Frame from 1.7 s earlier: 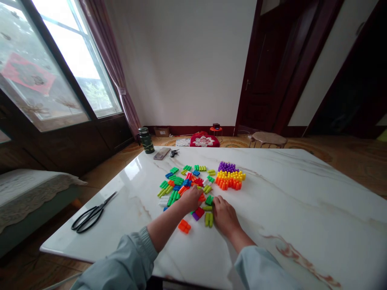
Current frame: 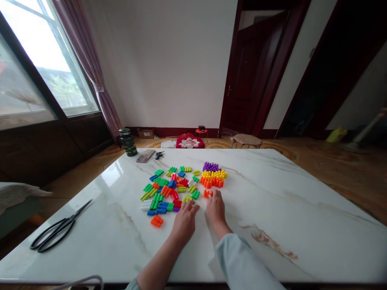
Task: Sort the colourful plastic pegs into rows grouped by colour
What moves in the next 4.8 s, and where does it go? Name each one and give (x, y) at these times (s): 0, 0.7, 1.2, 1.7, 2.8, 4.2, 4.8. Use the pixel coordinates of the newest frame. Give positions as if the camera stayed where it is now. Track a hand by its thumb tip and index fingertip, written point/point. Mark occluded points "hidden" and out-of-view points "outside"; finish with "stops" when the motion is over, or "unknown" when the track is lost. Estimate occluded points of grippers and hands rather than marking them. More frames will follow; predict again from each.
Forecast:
orange peg block: (207, 193) (221, 188) (220, 186) stops
orange peg block: (157, 221) (157, 221) (157, 221) (157, 221) (185, 213) (194, 211) (194, 211)
orange peg block: (155, 186) (155, 186) (155, 186) (155, 186) (153, 192) hidden (191, 200)
left hand: (190, 215)/(200, 209) (191, 215)/(201, 208) (191, 215)/(200, 205) (192, 211)/(197, 198) (154, 187)/(154, 186) (158, 186)/(161, 185) (193, 202)/(195, 199)
right hand: (213, 197)/(209, 191) (220, 188)/(220, 186) (219, 193)/(217, 191) (194, 214)/(189, 206) (194, 212)/(192, 206) stops

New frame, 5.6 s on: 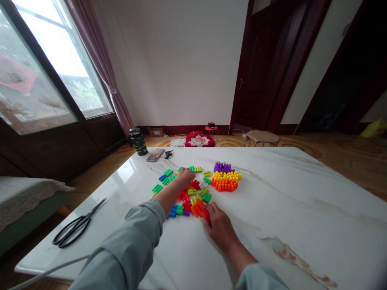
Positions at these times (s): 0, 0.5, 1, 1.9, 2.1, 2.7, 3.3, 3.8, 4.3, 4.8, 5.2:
orange peg block: (204, 214) (205, 213) (205, 213) (195, 214) stops
orange peg block: (201, 205) (201, 205) (201, 205) (206, 207) (206, 213) (223, 189) (224, 188) (224, 188) hidden hidden hidden
orange peg block: (177, 193) (178, 193) (188, 192) (203, 196) (203, 196) (203, 196) (203, 196) (208, 196) (236, 191) (232, 191) (231, 191)
left hand: (191, 183)/(194, 180) (177, 194)/(177, 191) (189, 195)/(189, 188) (200, 220)/(191, 199) stops
right hand: (206, 216)/(204, 208) (205, 216)/(203, 207) (205, 215)/(204, 209) (208, 209)/(206, 204) (208, 213)/(206, 211) (225, 191)/(226, 185) (212, 198)/(208, 192) (211, 198)/(207, 193) (236, 191)/(234, 188) (234, 193)/(232, 197) (232, 194)/(231, 196)

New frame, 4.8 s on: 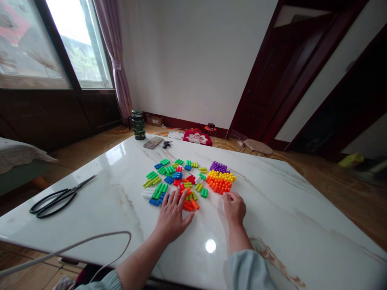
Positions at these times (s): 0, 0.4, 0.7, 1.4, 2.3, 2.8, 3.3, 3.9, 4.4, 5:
orange peg block: (195, 205) (195, 205) (195, 205) (194, 203) (216, 193) stops
right hand: (227, 193)/(225, 196) (225, 194)/(223, 195) (224, 194)/(222, 196) (194, 203)/(195, 200) (219, 196)/(218, 193) (217, 192)/(218, 191) (211, 195)/(208, 195) (207, 192)/(205, 188) (223, 197)/(225, 192) (221, 196)/(218, 198)

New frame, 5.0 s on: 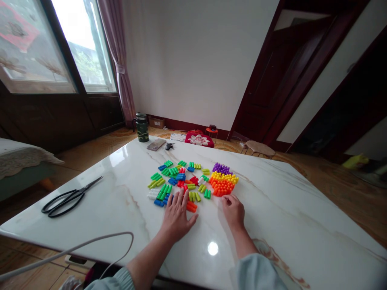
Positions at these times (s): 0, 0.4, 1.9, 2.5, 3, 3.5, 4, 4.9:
orange peg block: (192, 207) (191, 205) (233, 195) (230, 196) stops
small yellow peg: hidden hidden hidden hidden (187, 179) (226, 173) (225, 177) (226, 177)
right hand: (224, 198)/(221, 199) (194, 207)/(189, 202) (230, 197)/(230, 192) (189, 180)/(189, 180) (188, 180)/(186, 178) (227, 174)/(224, 171) (227, 178)/(222, 177) (226, 178)/(224, 178)

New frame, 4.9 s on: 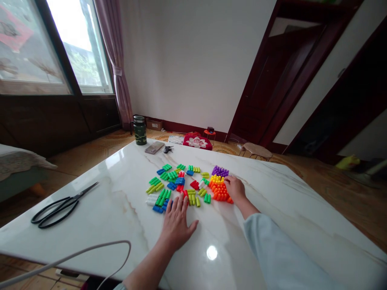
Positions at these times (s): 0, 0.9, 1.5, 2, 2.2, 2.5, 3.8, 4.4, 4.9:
small yellow peg: (226, 180) (224, 181) (235, 182) (235, 182) (235, 182) (235, 182) hidden hidden hidden
blue peg block: (180, 181) (180, 181) (180, 181) (180, 181) (180, 181) (180, 181) hidden (180, 183) (203, 201)
red peg block: (180, 188) (180, 188) (180, 188) (180, 188) (180, 188) (180, 188) hidden hidden (192, 200)
left hand: (194, 220)/(188, 197) (194, 220)/(188, 197) (194, 219)/(189, 197) (194, 220)/(189, 197) (194, 220)/(189, 198) (194, 220)/(189, 199) (184, 191)/(184, 187) (182, 192)/(182, 189) (195, 201)/(194, 198)
right hand: (226, 181)/(223, 181) (225, 181)/(222, 181) (230, 200)/(233, 197) (232, 200)/(235, 197) (225, 207)/(226, 205) (207, 214)/(207, 206) (207, 213)/(204, 212) (208, 213)/(204, 204) (203, 212)/(209, 196)

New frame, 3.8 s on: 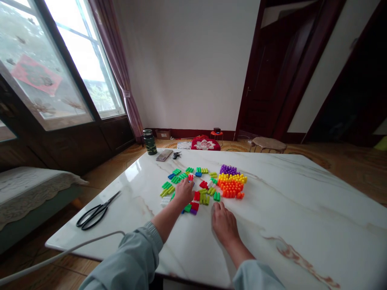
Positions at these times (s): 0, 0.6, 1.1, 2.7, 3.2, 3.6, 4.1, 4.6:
blue peg block: hidden (190, 185) (211, 198) (208, 212) stops
red peg block: hidden hidden (202, 199) (197, 183) stops
green peg block: (175, 199) (175, 199) (175, 199) (175, 199) (175, 199) (175, 199) (175, 199) (183, 191)
left hand: (193, 191)/(194, 188) (192, 193)/(192, 190) (204, 199)/(203, 197) unknown
right hand: (218, 210)/(215, 210) (219, 210)/(214, 202) (212, 209)/(216, 193) (214, 213)/(212, 203) (211, 214)/(207, 201) (209, 214)/(208, 209) stops

